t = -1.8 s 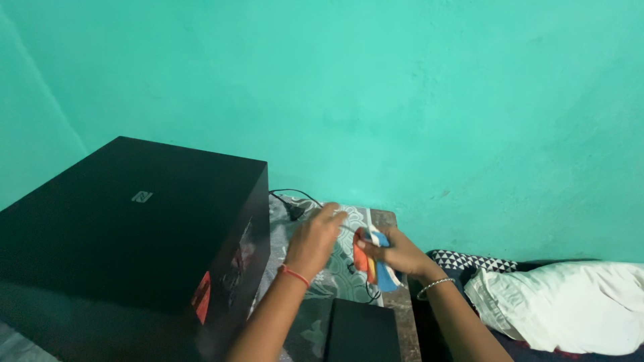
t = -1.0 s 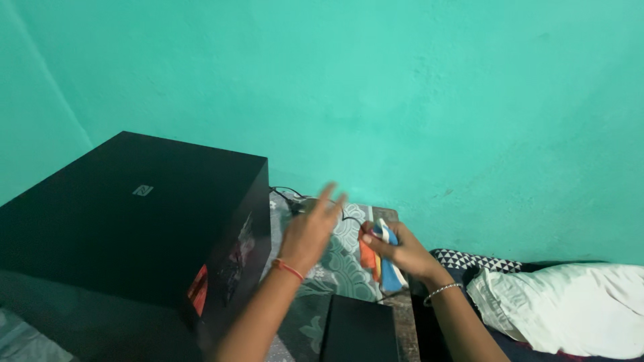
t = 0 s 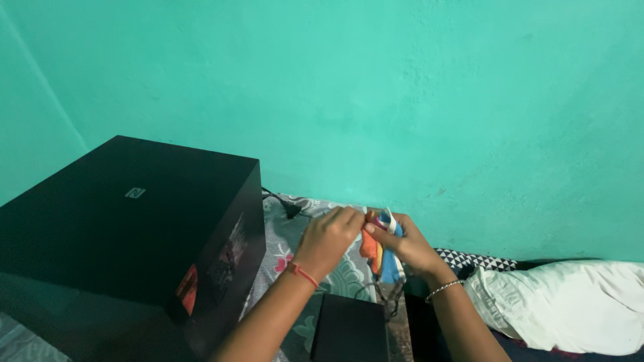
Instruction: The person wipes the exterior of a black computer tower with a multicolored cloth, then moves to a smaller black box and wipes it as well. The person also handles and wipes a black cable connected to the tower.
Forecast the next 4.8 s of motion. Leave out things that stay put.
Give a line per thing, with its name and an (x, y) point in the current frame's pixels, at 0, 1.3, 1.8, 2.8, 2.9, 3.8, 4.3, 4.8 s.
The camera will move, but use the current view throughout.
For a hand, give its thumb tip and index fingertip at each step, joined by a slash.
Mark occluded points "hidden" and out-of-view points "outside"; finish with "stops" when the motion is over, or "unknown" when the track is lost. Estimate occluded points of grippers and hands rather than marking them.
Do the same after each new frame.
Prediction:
multicolored striped cloth: (382, 251) (381, 247) (370, 240) (409, 214) (417, 236) (402, 320) (445, 291) (454, 278)
small black speaker box: (350, 328) (357, 329) (359, 344) (329, 316) (318, 310) (377, 252) (431, 219) (442, 220)
thin black speaker cable: (382, 287) (361, 240) (352, 239) (363, 213) (375, 199) (289, 262) (336, 258) (350, 258)
left hand: (351, 226)/(355, 222) (369, 308)/(346, 281) (355, 336)/(340, 298) (341, 354)/(304, 275) (332, 347)/(289, 268) (330, 268)/(319, 246) (343, 276)/(337, 273) (342, 276)/(353, 262)
right hand: (368, 228)/(365, 225) (393, 222)/(383, 223) (384, 212)/(369, 217) (402, 190)/(399, 185) (399, 223)/(398, 202) (426, 263)/(383, 263) (477, 238)/(436, 229) (464, 242)/(464, 219)

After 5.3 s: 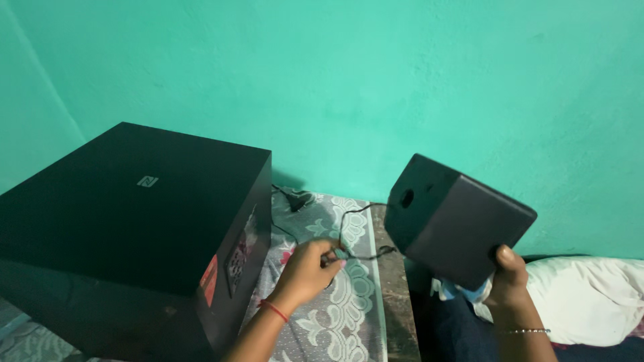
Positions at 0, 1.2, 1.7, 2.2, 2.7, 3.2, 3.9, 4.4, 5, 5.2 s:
multicolored striped cloth: (463, 292) (401, 296) (424, 267) (401, 287) (388, 289) (379, 324) (339, 266) (344, 262) (332, 257) (332, 257)
small black speaker box: (458, 221) (371, 275) (406, 233) (368, 262) (356, 267) (345, 294) stops
thin black speaker cable: (347, 249) (367, 216) (334, 243) (321, 212) (319, 212) (329, 214) (326, 217) (356, 206) (320, 145) (309, 125)
left hand: (346, 263)/(343, 249) (359, 221)/(359, 216) (324, 238)/(324, 233) (299, 198)/(301, 200) (290, 197)/(291, 199) (314, 178)/(313, 181) (300, 186)/(308, 191) (325, 224)/(332, 202) (307, 59)/(304, 53) outside
right hand: (506, 250)/(470, 228) (361, 327)/(396, 249) (383, 257)/(441, 242) (365, 291)/(394, 255) (346, 305)/(397, 253) (341, 347)/(382, 289) (315, 244)/(312, 242) (344, 228)/(339, 230) (323, 228)/(323, 230) (321, 228)/(323, 231)

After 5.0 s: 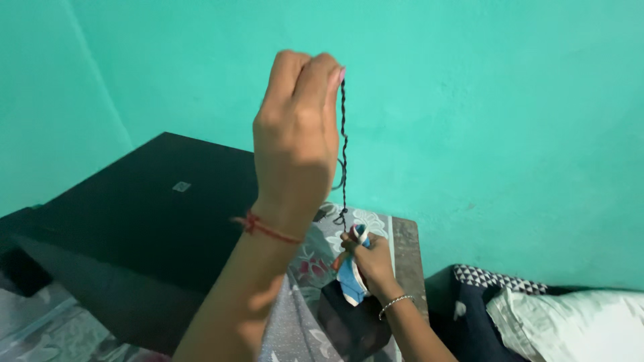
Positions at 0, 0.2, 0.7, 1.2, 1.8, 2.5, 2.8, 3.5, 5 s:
multicolored striped cloth: (351, 269) (351, 270) (386, 227) (380, 131) (383, 235) (367, 228) (367, 223) (344, 256) (337, 255)
thin black speaker cable: (344, 161) (334, 142) (321, 120) (364, 197) (348, 133) (338, 232) (354, 190) (332, 175) (302, 158)
left hand: (335, 85)/(333, 80) (312, 1)/outside (292, 31)/(291, 31) (370, 83)/(377, 80) (316, 68)/(310, 69) (352, 196)/(363, 179) (359, 194)/(360, 186) (325, 141)/(322, 140) (276, 93)/(273, 94)
right hand: (343, 240)/(344, 242) (341, 240)/(343, 243) (392, 205)/(389, 208) (416, 63)/(365, 74) (378, 203)/(369, 217) (372, 191)/(358, 201) (379, 192)/(362, 196) (340, 236)/(337, 245) (338, 241)/(336, 235)

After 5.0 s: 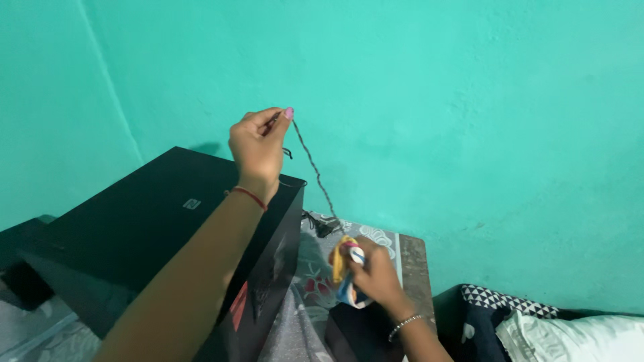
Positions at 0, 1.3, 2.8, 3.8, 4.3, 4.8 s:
multicolored striped cloth: (348, 271) (349, 276) (418, 274) (371, 311) (377, 320) (376, 292)
small black speaker box: (362, 333) (362, 333) (362, 333) (384, 352) (382, 345) (381, 346)
thin black speaker cable: (316, 175) (359, 198) (321, 256) (322, 274) stops
left hand: (293, 112)/(288, 113) (334, 161)/(334, 157) (349, 270)/(341, 275) (370, 358)/(382, 327) (380, 344)/(368, 324) (379, 321)/(352, 262)
right hand: (349, 258)/(347, 251) (346, 261)/(360, 274) (439, 252)/(432, 248) outside/(415, 335) outside/(418, 334) outside/(421, 335)

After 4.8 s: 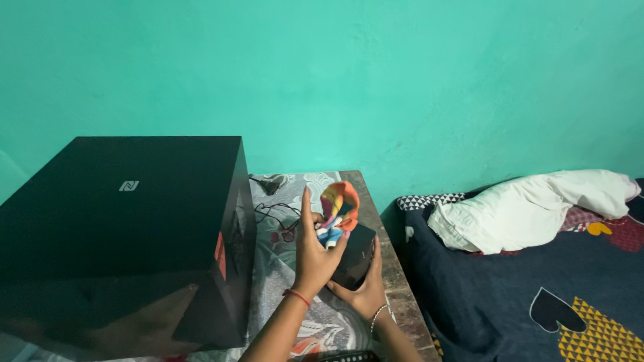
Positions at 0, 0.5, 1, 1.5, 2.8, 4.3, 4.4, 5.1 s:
multicolored striped cloth: (336, 211) (361, 241) (348, 245) (347, 244) (344, 236) (329, 220) (326, 226) (331, 220)
left hand: (345, 233)/(309, 193) (355, 250)/(351, 240) (339, 221)/(330, 211) (356, 260)/(347, 243) (352, 253)/(359, 235) (334, 236)/(337, 215) (330, 242)/(334, 221) (335, 228)/(334, 206)

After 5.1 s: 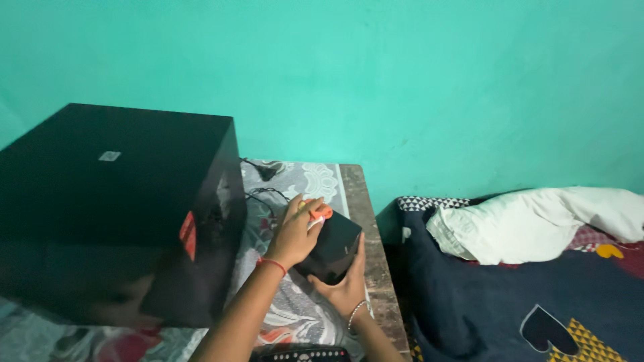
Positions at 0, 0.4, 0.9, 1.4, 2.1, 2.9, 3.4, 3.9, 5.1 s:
multicolored striped cloth: (318, 212) (344, 221) (327, 254) (292, 229) (311, 235) (328, 216) (326, 254) (294, 254) (298, 228)
left hand: (321, 221)/(322, 198) (347, 232)/(355, 219) (326, 271)/(338, 257) (290, 239)/(294, 214) (312, 250)/(315, 226) (332, 228)/(337, 215) (326, 273)/(338, 254) (298, 270)/(305, 245) (304, 236)/(296, 210)
right hand: (310, 279)/(366, 233) (311, 276)/(368, 233) (315, 282)/(366, 236) (323, 258)/(376, 224) (311, 284)/(360, 231) (309, 288)/(363, 238) (312, 290)/(356, 237) (310, 288)/(350, 236) (319, 262)/(358, 242)

